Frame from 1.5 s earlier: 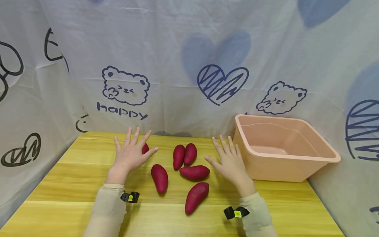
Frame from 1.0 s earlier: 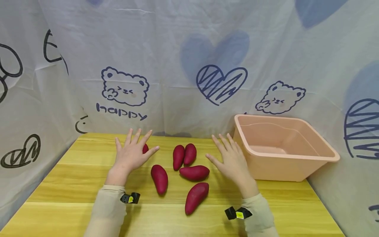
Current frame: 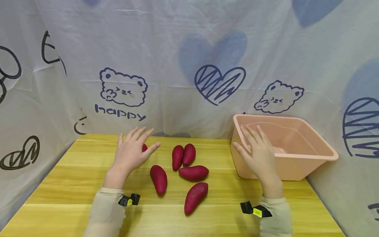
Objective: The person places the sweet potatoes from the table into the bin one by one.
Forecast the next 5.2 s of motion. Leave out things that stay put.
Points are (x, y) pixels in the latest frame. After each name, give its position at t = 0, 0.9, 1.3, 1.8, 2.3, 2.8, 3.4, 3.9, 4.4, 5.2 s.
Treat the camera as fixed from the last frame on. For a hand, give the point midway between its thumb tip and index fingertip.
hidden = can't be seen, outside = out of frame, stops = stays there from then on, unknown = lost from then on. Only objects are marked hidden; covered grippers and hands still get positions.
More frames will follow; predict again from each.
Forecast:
right hand: (234, 135) (265, 136) (267, 138) (263, 142) stops

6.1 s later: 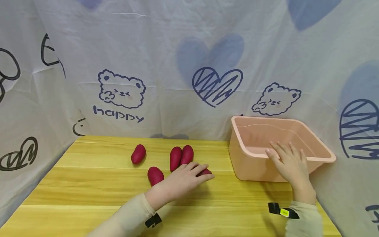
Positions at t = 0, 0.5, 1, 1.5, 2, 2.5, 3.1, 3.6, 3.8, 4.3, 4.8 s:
large purple sweet potato: (199, 178) (204, 163) (213, 145) (228, 129) (244, 122) (253, 119) (255, 128) (255, 132) (255, 131) hidden hidden
left hand: (205, 175) (209, 161) (218, 144) (232, 129) (245, 123) (255, 120) (255, 125) (256, 130) stops

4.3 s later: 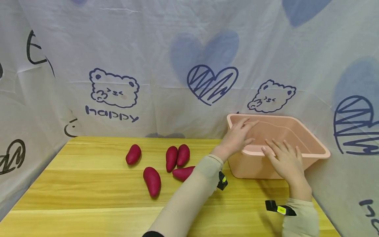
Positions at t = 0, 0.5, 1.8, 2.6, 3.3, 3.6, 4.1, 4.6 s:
purple sweet potato: (187, 174) (187, 174) (187, 174) (187, 174) (191, 175) (191, 175) (193, 173) (196, 170)
left hand: (252, 129) (250, 129) (221, 145) (208, 165) (201, 170) (200, 171) (201, 169) (204, 166)

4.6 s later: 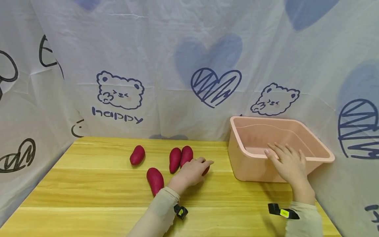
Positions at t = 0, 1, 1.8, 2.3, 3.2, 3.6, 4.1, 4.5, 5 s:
purple sweet potato: (198, 170) (214, 156) (231, 136) (243, 131) (261, 127) (263, 131) (262, 132) (258, 137) (253, 143)
left hand: (207, 168) (221, 154) (237, 135) (247, 131) (264, 128) (266, 132) (264, 132) (263, 132) (260, 130)

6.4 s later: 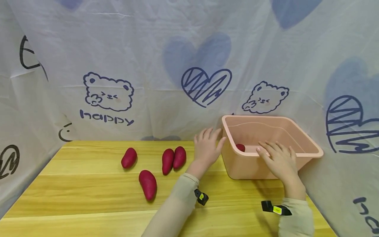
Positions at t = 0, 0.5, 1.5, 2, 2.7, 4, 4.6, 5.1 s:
small purple sweet potato: (179, 157) (179, 157) (179, 157) (183, 156) (186, 154) (190, 145) (198, 138) (205, 130)
left hand: (220, 133) (206, 141) (196, 148) (193, 150) (191, 153) (193, 144) (199, 140) (207, 133)

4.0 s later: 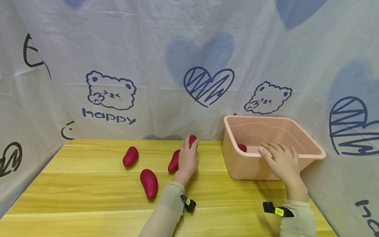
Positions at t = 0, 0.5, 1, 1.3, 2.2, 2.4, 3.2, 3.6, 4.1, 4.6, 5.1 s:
small purple sweet potato: (191, 144) (200, 138) (207, 130) (213, 127) (233, 122) (238, 120) (251, 123) (251, 125) hidden hidden hidden
left hand: (195, 144) (201, 140) (209, 133) (214, 131) (233, 126) (237, 126) (250, 130) (250, 130) (250, 130) (249, 130) (246, 130)

